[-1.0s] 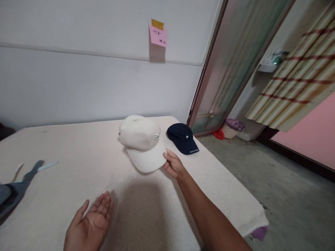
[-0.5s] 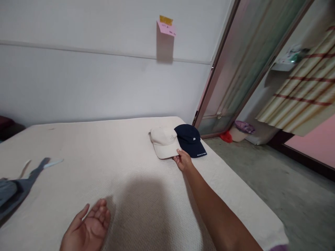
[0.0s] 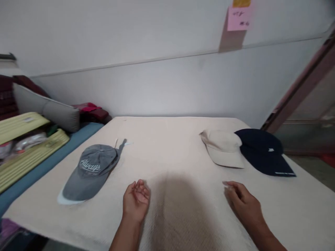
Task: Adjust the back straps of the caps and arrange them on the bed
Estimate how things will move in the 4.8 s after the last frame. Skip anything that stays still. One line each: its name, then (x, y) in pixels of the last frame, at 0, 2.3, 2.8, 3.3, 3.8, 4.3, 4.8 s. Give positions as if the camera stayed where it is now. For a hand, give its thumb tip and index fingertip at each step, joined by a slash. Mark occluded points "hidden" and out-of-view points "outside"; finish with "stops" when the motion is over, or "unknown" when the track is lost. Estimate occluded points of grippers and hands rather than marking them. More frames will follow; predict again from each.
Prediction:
gray "Always" baseball cap: (92, 169) (197, 204) (190, 231) (199, 249) (195, 240) outside outside
left hand: (138, 183)/(138, 182) (157, 203)/(159, 200) (169, 215)/(172, 195) (174, 219)/(176, 204) (174, 187)/(177, 189) (187, 207)/(187, 208) (189, 209)/(191, 216)
right hand: (229, 188)/(228, 184) (222, 203)/(215, 191) (231, 224)/(205, 213) outside/(211, 228) (224, 199)/(211, 194) (213, 192)/(209, 191) (196, 211)/(192, 207)

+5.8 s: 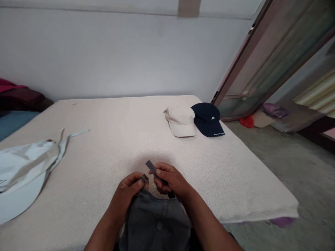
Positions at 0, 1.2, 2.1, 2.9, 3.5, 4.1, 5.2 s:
gray "Always" baseball cap: (157, 223) (156, 227) (157, 228) stops
left hand: (145, 180)/(145, 183) (143, 178)/(144, 178) (147, 182)/(146, 182) (149, 184)/(151, 178) (149, 184)/(147, 184) (151, 185)/(148, 188) (149, 185)/(149, 179)
right hand: (156, 170)/(153, 174) (154, 176)/(155, 180) (152, 179)/(152, 184) (154, 183)/(155, 185) (154, 184)/(155, 185) (154, 183)/(153, 183) (153, 181)/(147, 176)

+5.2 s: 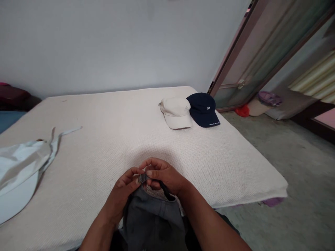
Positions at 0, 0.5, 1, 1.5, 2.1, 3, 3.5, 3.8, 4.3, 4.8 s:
gray "Always" baseball cap: (154, 220) (155, 220) (153, 217) (151, 216) (150, 218) (140, 221) (150, 211) (159, 216) (161, 218) (158, 218)
left hand: (143, 178)/(144, 172) (145, 178)/(149, 172) (143, 175)/(145, 173) (147, 179)/(150, 176) (149, 179)/(153, 177) (120, 178)/(120, 174) (134, 175)/(136, 175) (150, 179)/(152, 178) (153, 179)/(153, 179) (149, 181)/(147, 182)
right hand: (148, 173)/(142, 169) (149, 176)/(141, 165) (148, 170)/(150, 171) (151, 178)/(151, 179) (151, 176)/(153, 178) (147, 193)/(145, 196) (157, 162)/(158, 167) (153, 167)/(150, 168) (154, 178)/(154, 176) (154, 172)/(154, 170)

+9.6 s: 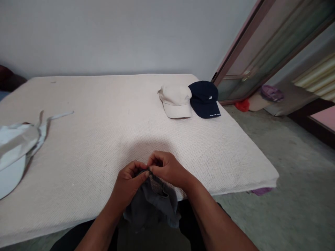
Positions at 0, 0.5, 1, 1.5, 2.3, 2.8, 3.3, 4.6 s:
left hand: (150, 171)/(148, 167) (150, 171)/(149, 171) (149, 171)/(146, 173) (151, 171)/(147, 169) (150, 170)/(147, 171) (148, 172)/(145, 175) (146, 175)/(142, 179) (146, 177)/(142, 182)
right hand: (152, 169)/(149, 168) (152, 169)/(148, 168) (149, 169)/(146, 168) (153, 169)/(149, 166) (151, 168)/(148, 167) (149, 170)/(146, 167) (150, 177)/(144, 172) (148, 181)/(146, 174)

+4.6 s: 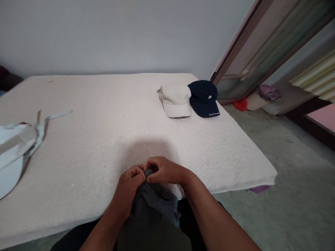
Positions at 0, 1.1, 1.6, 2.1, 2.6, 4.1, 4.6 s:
gray "Always" baseball cap: (154, 202) (152, 200) (153, 200) (151, 199) (151, 200) (155, 197) (148, 188)
left hand: (147, 176)/(142, 181) (140, 170)/(140, 174) (146, 168)/(143, 175) (140, 167)/(143, 166) (142, 167)/(144, 170) (138, 184)/(150, 173) (125, 165)/(131, 163)
right hand: (148, 180)/(147, 174) (148, 176)/(148, 169) (147, 177)/(147, 170) (147, 176)/(148, 169) (146, 178)/(145, 169) (165, 139)/(163, 138) (164, 138)/(163, 139)

